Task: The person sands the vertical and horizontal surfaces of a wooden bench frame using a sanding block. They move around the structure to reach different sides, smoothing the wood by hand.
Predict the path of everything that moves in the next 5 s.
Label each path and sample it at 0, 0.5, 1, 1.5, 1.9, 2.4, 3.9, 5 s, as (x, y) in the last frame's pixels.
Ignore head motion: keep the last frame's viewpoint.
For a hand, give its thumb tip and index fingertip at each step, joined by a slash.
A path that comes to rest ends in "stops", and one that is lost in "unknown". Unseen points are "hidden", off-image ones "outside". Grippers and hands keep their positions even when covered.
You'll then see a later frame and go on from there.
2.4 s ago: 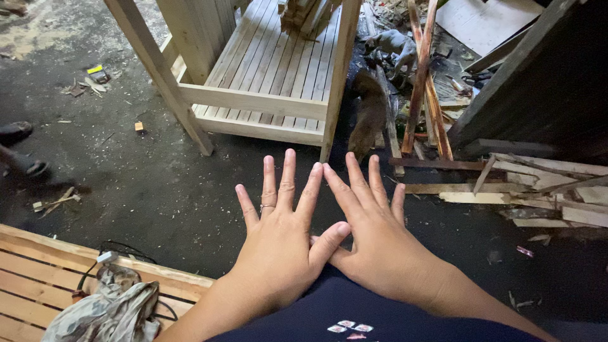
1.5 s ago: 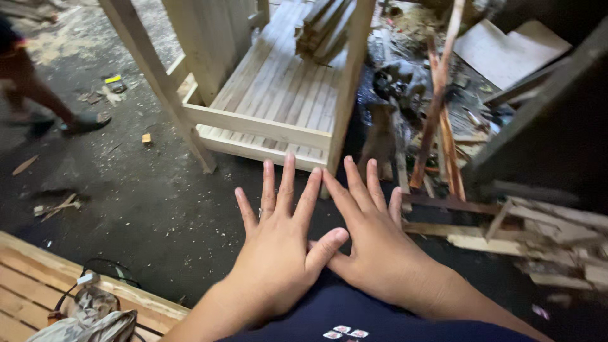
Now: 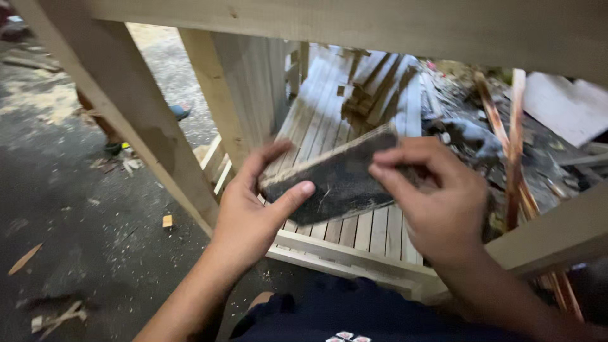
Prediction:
dark rectangular sanding block: (333, 178) (265, 188) (199, 107) (208, 124) (203, 84) (344, 210) (537, 175) (488, 212)
left hand: (309, 186)/(291, 144) (220, 191)/(223, 180) (66, 72)/(105, 63) (60, 82)/(110, 65) (60, 87)/(101, 65) (59, 91)/(78, 69) (520, 100)/(524, 87) (518, 74)/(536, 63)
right hand: (376, 168)/(384, 157) (266, 192)/(265, 184) (194, 133)/(195, 167) (202, 146)/(203, 173) (199, 115)/(202, 132) (360, 218)/(356, 214) (516, 174)/(546, 167) (481, 198)/(487, 193)

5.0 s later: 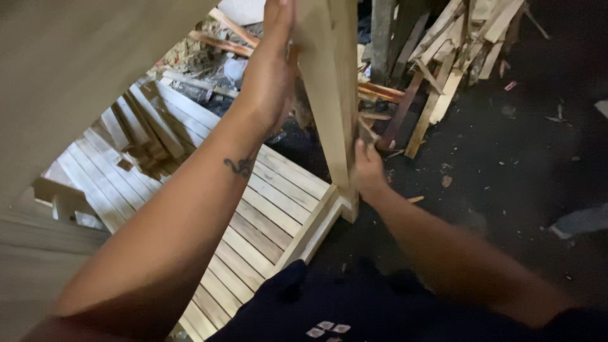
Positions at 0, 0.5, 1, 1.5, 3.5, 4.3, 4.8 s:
dark rectangular sanding block: (367, 133) (360, 129) (354, 124) (333, 118) hidden outside outside
left hand: (285, 11)/outside (285, 21)/outside (262, 19)/outside (278, 103)/(267, 87) (198, 159)/(223, 156) outside/(7, 218) unknown
right hand: (354, 127)/(354, 116) (351, 121)/(358, 124) (346, 131)/(345, 111) (319, 140)/(327, 102) outside outside outside

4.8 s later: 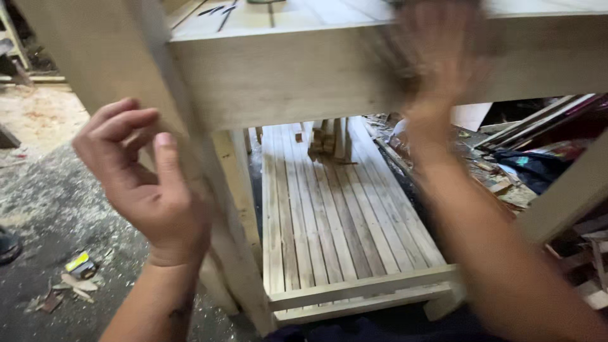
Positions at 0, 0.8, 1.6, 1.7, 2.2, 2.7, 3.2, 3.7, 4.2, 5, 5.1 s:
dark rectangular sanding block: (432, 40) (578, 140) (410, 280) (409, 294) (391, 313) (340, 299) (291, 282) (169, 210) (130, 220) (152, 213) (139, 203)
left hand: (165, 142)/(153, 127) (114, 135)/(136, 94) (304, 254)/(312, 268) (312, 256)/(320, 271) (339, 310)/(344, 303) (327, 290)/(335, 295) (290, 272)/(304, 270) (152, 209)/(161, 217) (114, 214)/(118, 221) (125, 208)/(135, 200) (114, 198)/(124, 189)
right hand: (417, 69)/(433, 28) (551, 122)/(540, 122) (420, 273)/(408, 267) (434, 286)/(425, 280) (411, 319)/(404, 306) (357, 301)/(357, 281) (296, 303)/(294, 291) (259, 265)/(259, 257) (231, 245)/(232, 237) (154, 229)/(158, 225) (139, 216)/(141, 213)

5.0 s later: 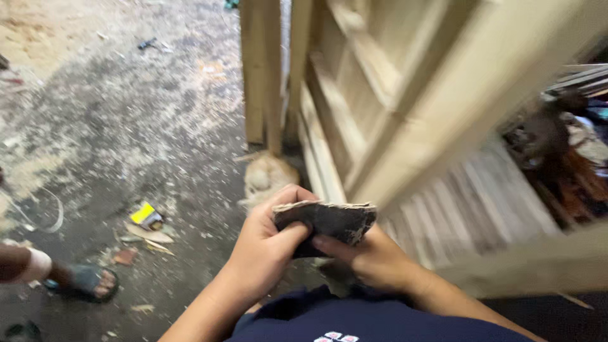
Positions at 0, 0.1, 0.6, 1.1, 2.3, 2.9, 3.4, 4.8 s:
dark rectangular sanding block: (325, 225) (301, 207) (242, 98) (224, 24) outside outside hidden hidden
left hand: (305, 227)/(318, 213) (278, 205)/(289, 190) (140, 76)/(144, 65) outside outside outside outside outside
right hand: (319, 242)/(311, 229) (292, 222)/(284, 210) (241, 97)/(237, 99) (228, 16)/(226, 16) outside outside outside outside

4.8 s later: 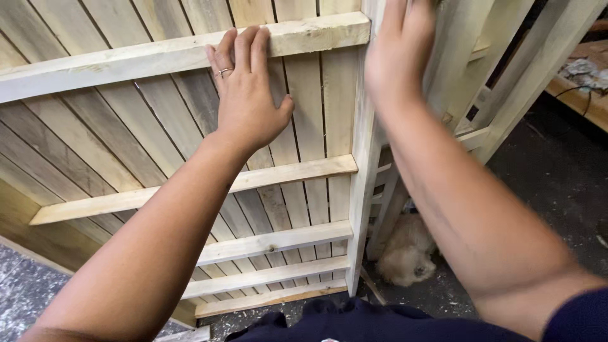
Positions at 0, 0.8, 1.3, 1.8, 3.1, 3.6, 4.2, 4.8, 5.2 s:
dark rectangular sanding block: hidden (387, 160) hidden hidden outside (375, 94) (378, 61) (368, 114) (366, 115)
left hand: (289, 98)/(263, 28) (377, 133)/(376, 126) outside unknown
right hand: (388, 49)/(392, 41) (406, 148)/(394, 145) (420, 51)/(402, 36) (430, 49)/(401, 34) (443, 59)/(396, 44) (434, 69)/(392, 59) (432, 70)/(393, 61) (445, 70)/(390, 55) (446, 70)/(393, 54)

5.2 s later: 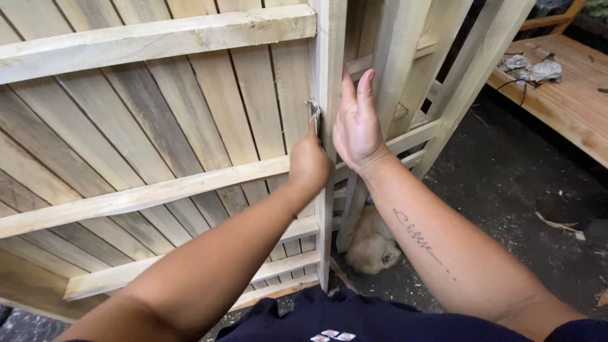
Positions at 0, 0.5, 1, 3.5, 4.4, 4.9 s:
dark rectangular sanding block: (314, 117) (321, 82) (323, 47) (347, 172) (350, 132) (429, 122)
left hand: (322, 135)/(315, 99) (329, 123)/(320, 89) (328, 101)/(319, 60) (265, 38)/(259, 19) (269, 37)/(268, 3) (322, 5)/(298, 6)
right hand: (376, 71)/(330, 55) (368, 72)/(326, 56) (375, 75)/(328, 61) (340, 163)/(328, 161) (338, 142)/(330, 146) (430, 113)/(418, 124)

